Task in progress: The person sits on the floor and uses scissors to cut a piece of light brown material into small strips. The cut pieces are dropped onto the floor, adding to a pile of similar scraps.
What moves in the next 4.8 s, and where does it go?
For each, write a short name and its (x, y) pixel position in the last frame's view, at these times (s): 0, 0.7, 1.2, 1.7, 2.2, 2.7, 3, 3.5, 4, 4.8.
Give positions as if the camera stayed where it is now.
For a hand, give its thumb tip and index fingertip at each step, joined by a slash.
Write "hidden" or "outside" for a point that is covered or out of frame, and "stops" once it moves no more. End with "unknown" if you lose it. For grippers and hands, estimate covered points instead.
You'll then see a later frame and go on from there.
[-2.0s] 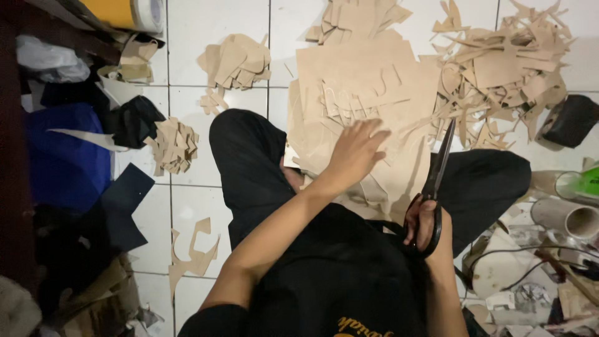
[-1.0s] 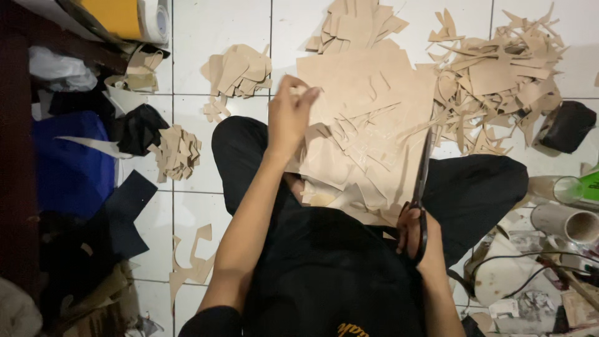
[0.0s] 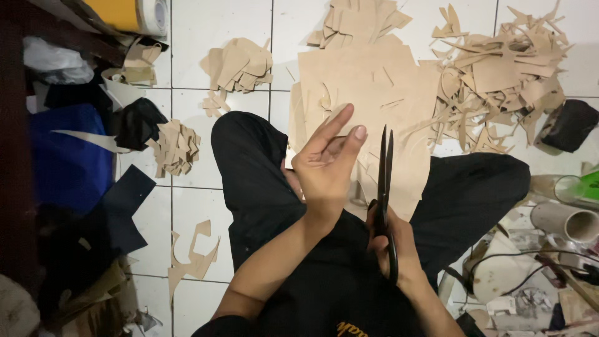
large black scissors: (384, 206) (384, 198) (385, 200) (382, 220) (380, 219) (376, 220) (375, 219) (377, 208) (379, 208) (383, 198)
small light brown piece: (367, 131) (371, 131) (370, 130) (349, 118) (354, 126) (346, 113) (351, 115) (362, 135) (362, 136) (373, 149)
left hand: (362, 133)/(348, 110) (370, 137)/(359, 114) (372, 139)/(360, 114) (349, 129)/(358, 83) (356, 134)/(359, 110) (341, 118)/(338, 90) (347, 123)/(344, 96) (361, 146)/(365, 119) (362, 148)/(366, 119) (370, 158)/(371, 129)
right hand: (381, 242)/(367, 228) (380, 235)/(371, 226) (379, 234)/(372, 232) (387, 253)/(372, 254) (388, 249)/(369, 255) (388, 255)/(369, 255) (395, 253)/(367, 255) (382, 246)/(368, 240) (378, 242)/(369, 242) (380, 235)/(366, 227)

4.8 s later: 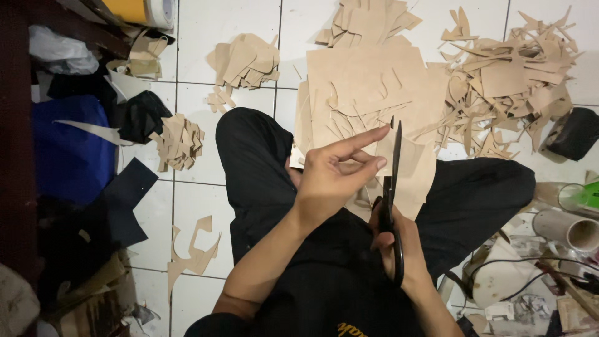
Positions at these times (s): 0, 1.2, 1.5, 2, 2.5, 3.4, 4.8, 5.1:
large black scissors: (391, 201) (393, 204) (392, 206) (392, 210) (391, 212) (391, 204) (389, 193) (400, 189)
small light brown piece: (386, 153) (379, 161) (375, 153) (364, 146) (369, 129) (383, 140) (378, 137) (293, 116)
left hand: (382, 162)/(384, 131) (385, 152)/(382, 158) (381, 146)/(378, 152) (379, 141)/(377, 144) (377, 136)/(348, 123) (384, 150)/(376, 130) (383, 148)/(380, 125) (302, 128)/(290, 109)
right hand: (389, 238)/(372, 230) (399, 245)/(376, 246) (401, 247)/(379, 245) (396, 247)/(380, 248) (394, 247)/(381, 250) (398, 253)/(374, 242) (378, 210)/(378, 227) (386, 209)/(384, 211)

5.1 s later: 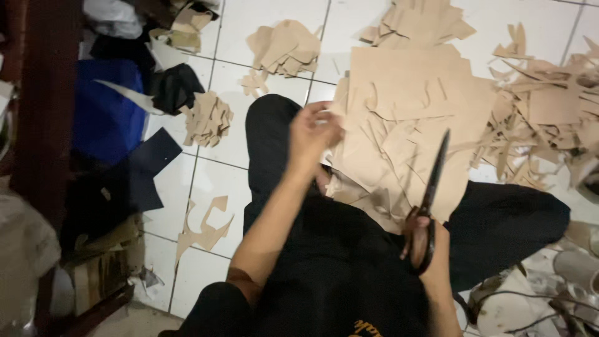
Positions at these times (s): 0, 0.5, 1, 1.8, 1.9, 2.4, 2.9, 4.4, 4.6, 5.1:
large black scissors: (427, 204) (440, 212) (446, 217) (420, 219) (421, 220) (414, 219) (509, 195) (412, 207) stops
small light brown piece: (333, 112) (250, 86) hidden hidden hidden hidden hidden hidden hidden hidden
small light brown piece: hidden hidden (393, 140) (414, 163) (414, 164) (411, 161) (425, 182) (420, 148) stops
left hand: (341, 126)/(331, 105) (258, 91)/(237, 81) (397, 146)/(389, 142) (425, 164)/(421, 157) (426, 164)/(421, 157) (426, 158)/(414, 157) (417, 154)/(400, 133) (417, 156)/(415, 130) stops
right hand: (409, 222)/(406, 223) (423, 228)/(421, 237) (423, 231)/(419, 242) (414, 253)/(400, 246) (415, 252)/(400, 246) (403, 256)/(395, 239) (433, 194)/(448, 188) (411, 248)/(388, 229) (411, 248)/(388, 236) (407, 246)/(390, 242)

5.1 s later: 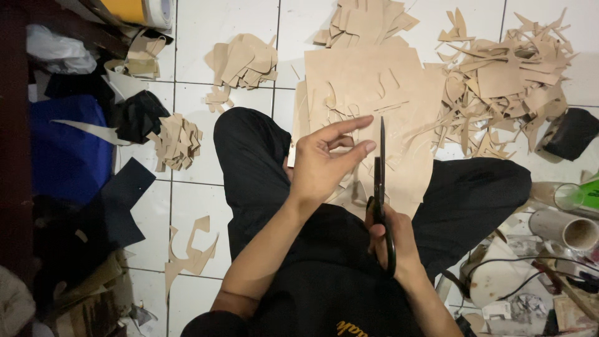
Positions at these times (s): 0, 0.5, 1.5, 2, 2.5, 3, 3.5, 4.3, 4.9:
large black scissors: (380, 195) (385, 192) (382, 199) (382, 203) (380, 201) (380, 198) (382, 201) (397, 189) (415, 194)
small light brown piece: (370, 137) (373, 152) (359, 149) (356, 139) (368, 131) (373, 134) (372, 138) (254, 112) hidden
left hand: (371, 145)/(365, 118) (374, 161)/(372, 133) (369, 152)/(365, 154) (363, 143)/(339, 109) (371, 143)/(358, 126) (372, 146)/(367, 118) (373, 149)/(371, 119) (258, 112)/(255, 109) (308, 121)/(310, 113)
right hand: (376, 232)/(365, 231) (388, 230)/(367, 228) (394, 240)/(366, 240) (397, 243)/(369, 245) (381, 244)/(368, 240) (381, 241)/(367, 239) (380, 243)/(368, 236) (388, 210)/(385, 219) (414, 206)/(397, 227)

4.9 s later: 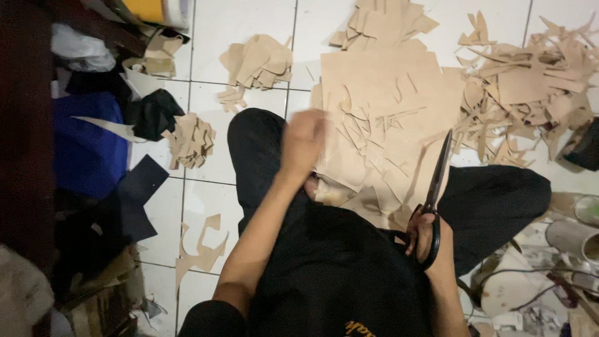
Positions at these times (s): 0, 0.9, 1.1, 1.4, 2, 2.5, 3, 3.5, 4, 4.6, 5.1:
large black scissors: (431, 201) (460, 201) (467, 202) (490, 174) (485, 185) (405, 226) (406, 219) stops
larger light brown piece: hidden hidden (420, 166) (426, 177) (416, 154) (386, 119) (399, 136) (400, 137) (399, 137) (398, 135) (405, 158)
left hand: (324, 124)/(326, 116) (406, 163)/(408, 150) (428, 172)/(416, 162) (427, 193)/(428, 180) (412, 173)/(419, 153) (386, 145)/(388, 106) (398, 163)/(405, 121) (399, 165)/(405, 124) (398, 165)/(405, 123) (399, 164)/(401, 114) (402, 173)/(405, 128)
right hand: (430, 214)/(411, 234) (455, 211)/(437, 225) (460, 209)/(439, 223) (430, 180)/(453, 184) (408, 181)/(433, 186) (404, 259)/(378, 229) (408, 261)/(389, 245) (413, 263)/(387, 244) (407, 264)/(387, 248) (387, 240)/(391, 251) (407, 258)/(386, 246)

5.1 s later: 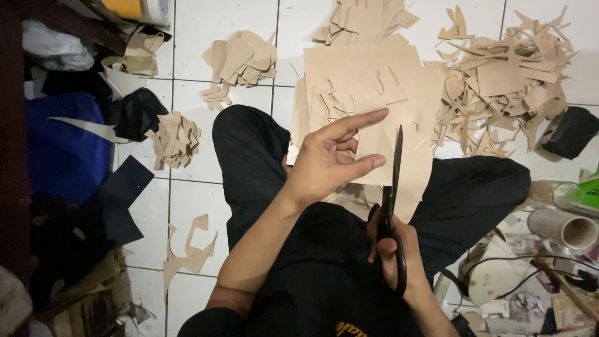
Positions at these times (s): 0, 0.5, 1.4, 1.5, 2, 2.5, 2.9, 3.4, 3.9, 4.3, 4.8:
larger light brown piece: (384, 145) (390, 151) (397, 143) (398, 142) (382, 156) (377, 155) (384, 149) (395, 142) (392, 148) (391, 142) (382, 151)
left hand: (381, 160)/(383, 115) (388, 172)/(394, 111) (398, 157)/(399, 150) (398, 155)/(399, 155) (392, 170)/(379, 177) (378, 161)/(367, 168) (375, 149)/(372, 151) (381, 146)/(374, 147) (381, 148)/(375, 121) (380, 151)/(377, 122) (379, 163)/(377, 136)
right hand: (389, 245)/(371, 236) (401, 254)/(371, 256) (399, 246)/(372, 255) (400, 245)/(372, 255) (406, 251)/(364, 237) (405, 254)/(373, 259) (407, 254)/(377, 259) (395, 245)/(365, 260) (390, 248)/(369, 249) (386, 247)/(380, 247) (384, 236)/(370, 234)

